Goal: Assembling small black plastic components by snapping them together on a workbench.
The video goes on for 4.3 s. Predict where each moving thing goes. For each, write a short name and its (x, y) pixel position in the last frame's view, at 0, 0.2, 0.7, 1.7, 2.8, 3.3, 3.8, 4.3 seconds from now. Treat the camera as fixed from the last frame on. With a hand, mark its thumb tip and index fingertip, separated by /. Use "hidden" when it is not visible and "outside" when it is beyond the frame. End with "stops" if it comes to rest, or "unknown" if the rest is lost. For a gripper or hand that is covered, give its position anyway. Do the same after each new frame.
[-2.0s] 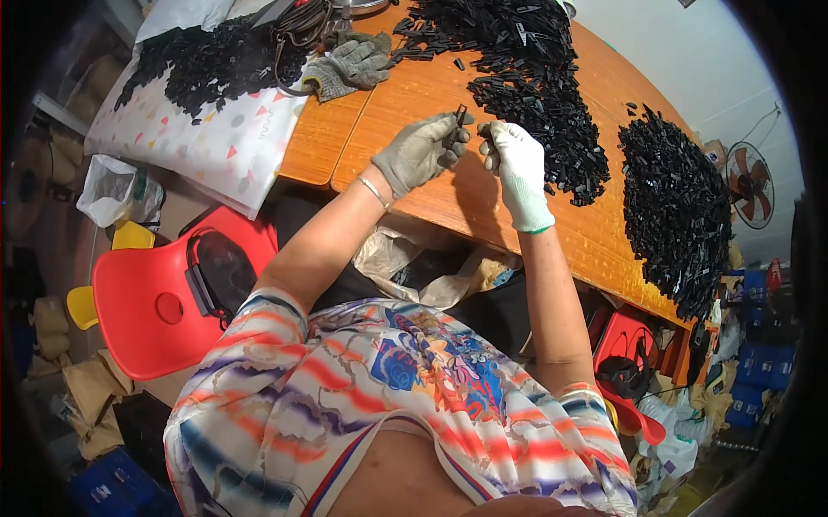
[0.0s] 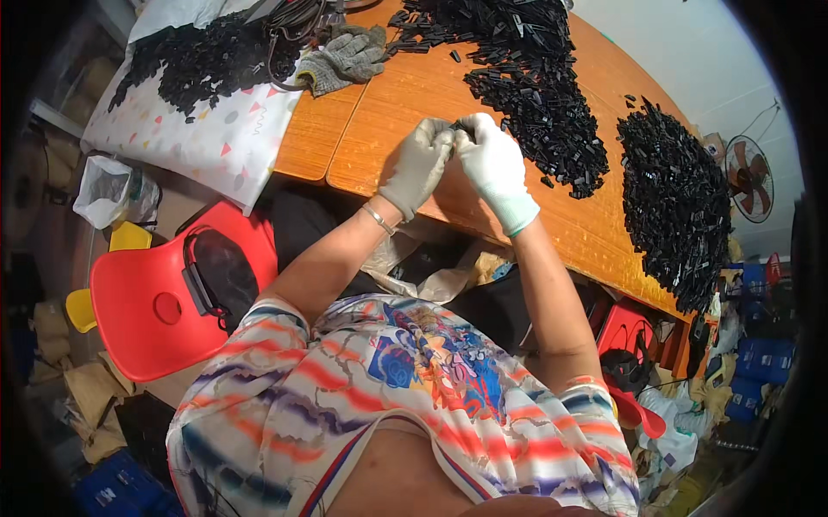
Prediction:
long black plastic clip piece: (454, 127) (461, 126) (476, 126) (459, 147) hidden hidden hidden hidden
left hand: (450, 131)/(454, 135) (448, 123)/(455, 129) (466, 126)/(468, 129) (444, 151)/(458, 140) (402, 159)/(426, 164) (404, 212)/(429, 214) (425, 44)/(410, 15) (450, 42)/(442, 31)
right hand: (463, 131)/(466, 125) (461, 131)/(466, 130) (484, 125)/(478, 130) (460, 154)/(455, 161) (504, 121)/(503, 123) (476, 142)/(484, 146) (469, 160)/(469, 154) (468, 161)/(468, 154)

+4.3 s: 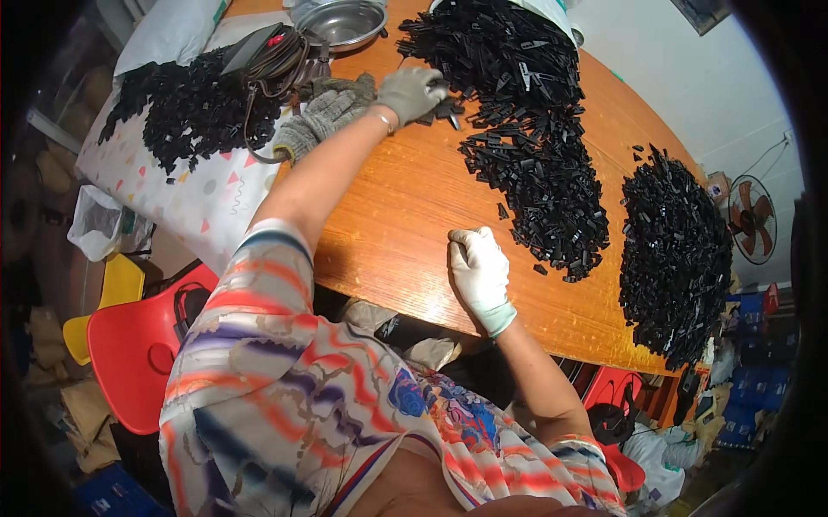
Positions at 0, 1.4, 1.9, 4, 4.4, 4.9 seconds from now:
left hand: (444, 91)/(437, 76) (458, 56)/(447, 47) (471, 43)/(470, 27) (510, 100)/(511, 85) (474, 109)/(477, 91) (423, 199)/(419, 190)
right hand: (457, 242)/(456, 235) (456, 249)/(455, 244) (457, 248)/(454, 243) (452, 240)/(450, 234) (464, 220)/(460, 214) (466, 232)/(464, 224)

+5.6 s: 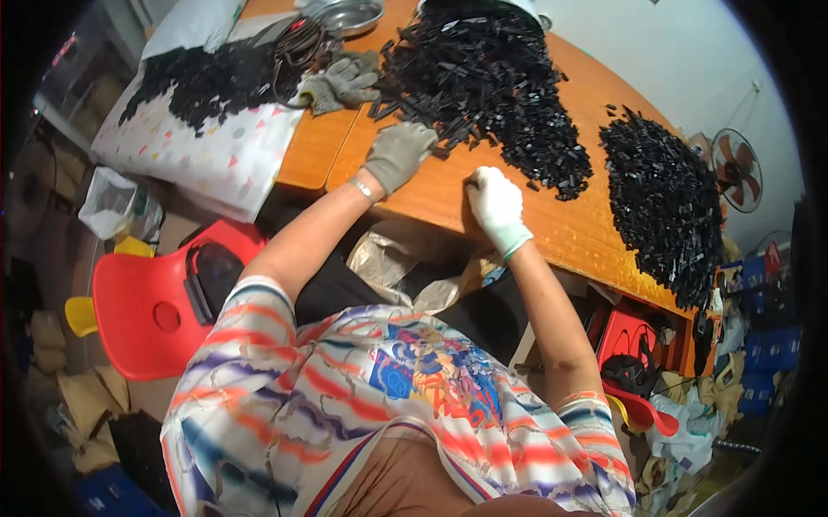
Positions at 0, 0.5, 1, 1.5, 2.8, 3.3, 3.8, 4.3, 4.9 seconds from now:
left hand: (426, 148)/(426, 143) (425, 161)/(421, 152) (423, 137)/(435, 139) (431, 146)/(440, 149) (428, 150)/(436, 154) (426, 148)/(437, 153) (428, 147)/(437, 151) (426, 154)/(435, 156) (428, 147)/(434, 163)
right hand: (469, 185)/(473, 183) (440, 157)/(445, 151) (448, 162)/(448, 158) (447, 141)/(450, 129) (443, 148)/(444, 138) (446, 145)/(448, 134) (444, 143)/(448, 132) (436, 151)/(441, 142) (435, 155)/(440, 152)

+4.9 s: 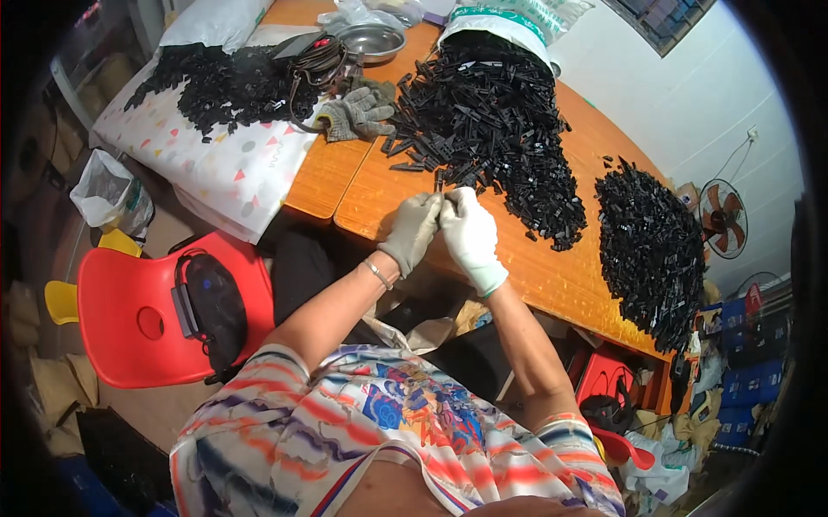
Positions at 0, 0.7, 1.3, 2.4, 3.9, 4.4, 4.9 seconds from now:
long black plastic clip piece: (439, 180) (439, 180) (439, 180) (439, 180) (457, 211) (461, 213) (461, 219)
left hand: (442, 192)/(445, 208) (423, 225)/(435, 221) (216, 250)/(217, 240) (419, 280)/(422, 281) (452, 216)/(462, 215) (455, 219)/(462, 215) (453, 223)/(458, 222)
right hand: (447, 200)/(451, 197) (428, 228)/(423, 234) (505, 205)/(505, 202) (506, 222)/(509, 220) (475, 215)/(476, 203) (474, 218)/(477, 206) (462, 224)/(469, 215)

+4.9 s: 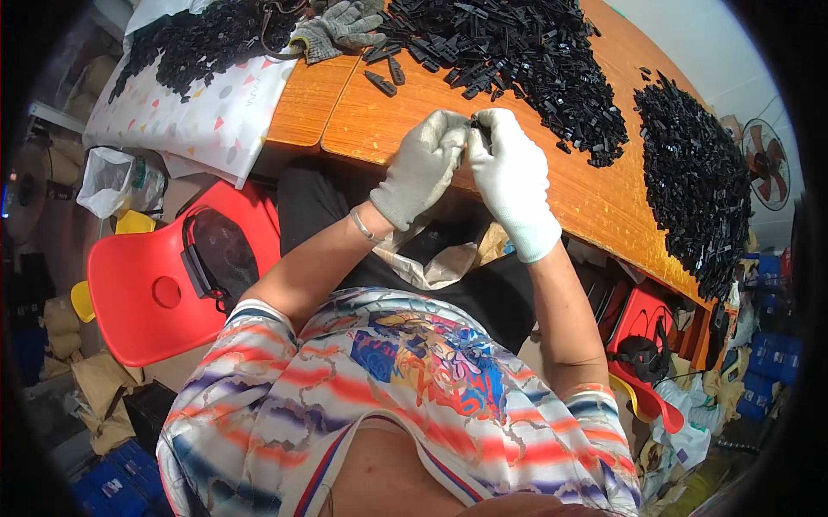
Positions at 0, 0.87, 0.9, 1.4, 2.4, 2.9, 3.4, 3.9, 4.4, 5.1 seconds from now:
long black plastic clip piece: (380, 84) (380, 84) (380, 84) (380, 84) (386, 77) (448, 106) (455, 103) (460, 110) (477, 99) hidden
left hand: (464, 129)/(472, 128) (467, 134)/(475, 125) (470, 136)/(478, 126) (454, 190)/(465, 167) (389, 95)/(377, 82) (435, 108)/(453, 116) (450, 111)/(457, 112) (449, 119)/(458, 122) (471, 108)/(478, 114) (445, 184)/(460, 165)
right hand: (475, 130)/(483, 118) (506, 129)/(487, 127) (501, 133)/(481, 131) (509, 156)/(505, 156) (529, 158)/(529, 152) (476, 105)/(473, 97) (471, 108)/(470, 96) (461, 116)/(468, 110) (485, 106)/(488, 102) (454, 177)/(453, 191)

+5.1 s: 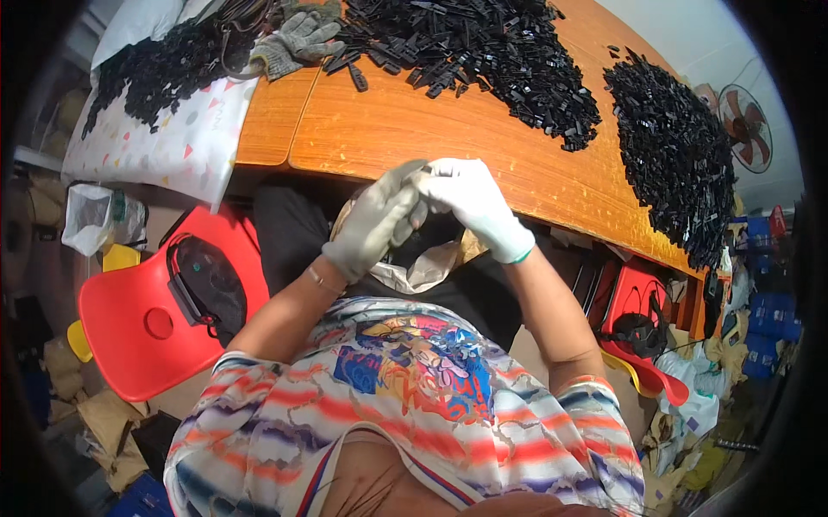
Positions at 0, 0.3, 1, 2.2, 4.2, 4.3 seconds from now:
long black plastic clip piece: (357, 79) (357, 79) hidden (403, 88) hidden hidden
small black plastic piece: hidden hidden (487, 123) (429, 90) hidden hidden
left hand: (415, 189)/(428, 167) (391, 222)/(401, 202) (365, 73)/(356, 65) (399, 98)/(415, 99) (420, 152)/(436, 142) (420, 163)/(434, 151)
right hand: (422, 181)/(424, 195) (526, 121)/(527, 118) (501, 112)/(501, 116) (440, 93)/(437, 85) (430, 145)/(424, 153) (432, 150)/(427, 156)

